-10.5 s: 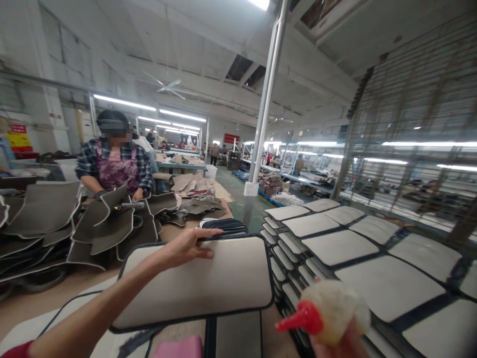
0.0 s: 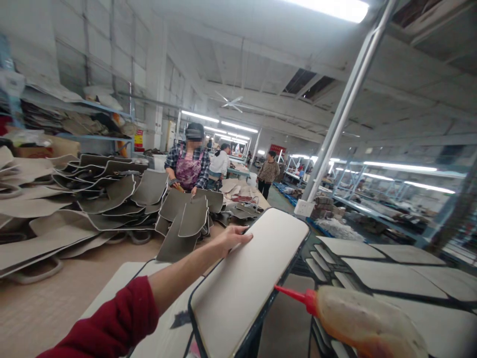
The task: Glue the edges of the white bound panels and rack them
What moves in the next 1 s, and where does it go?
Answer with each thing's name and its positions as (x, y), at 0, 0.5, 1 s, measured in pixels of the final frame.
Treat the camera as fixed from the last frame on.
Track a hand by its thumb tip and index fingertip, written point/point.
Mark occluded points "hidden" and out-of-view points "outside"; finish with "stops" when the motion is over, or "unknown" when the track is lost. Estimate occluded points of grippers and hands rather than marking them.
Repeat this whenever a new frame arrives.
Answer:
white panel with dark bound edge: (250, 280) (242, 263) (238, 261)
left hand: (257, 238)/(256, 236) (250, 230)/(248, 227) (241, 235)/(243, 230)

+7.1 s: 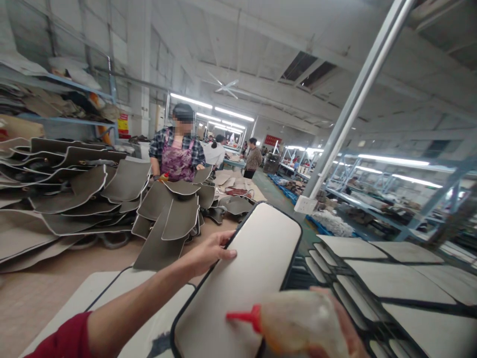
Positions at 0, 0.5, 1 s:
glue squeeze bottle with red nozzle: (294, 322) (342, 287) (330, 276)
white panel with dark bound edge: (242, 278) (239, 289) (242, 299)
left hand: (240, 260)/(250, 243) (239, 262)/(251, 244) (245, 269)/(257, 249)
right hand: (315, 318)/(319, 284) (340, 307)/(353, 283) (333, 295)/(349, 273)

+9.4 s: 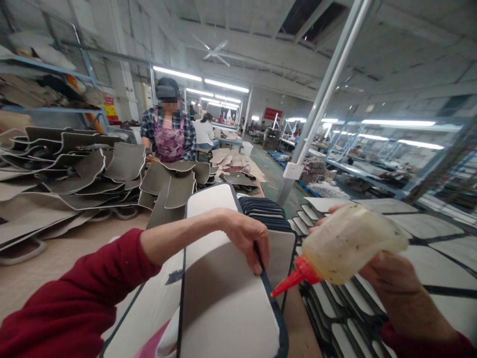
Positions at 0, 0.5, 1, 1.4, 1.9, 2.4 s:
glue squeeze bottle with red nozzle: (344, 246) (385, 218) (359, 238) (340, 252) (310, 242) (309, 246)
white panel with dark bound edge: (225, 283) (226, 280) (247, 326) (241, 330) (205, 294) (198, 297)
left hand: (256, 274)/(262, 286) (252, 274)/(256, 275) (278, 312)/(279, 305) (278, 316)/(273, 311) (239, 288)/(246, 283) (235, 295)/(243, 286)
right hand: (371, 249)/(334, 213) (420, 220)/(386, 198) unknown

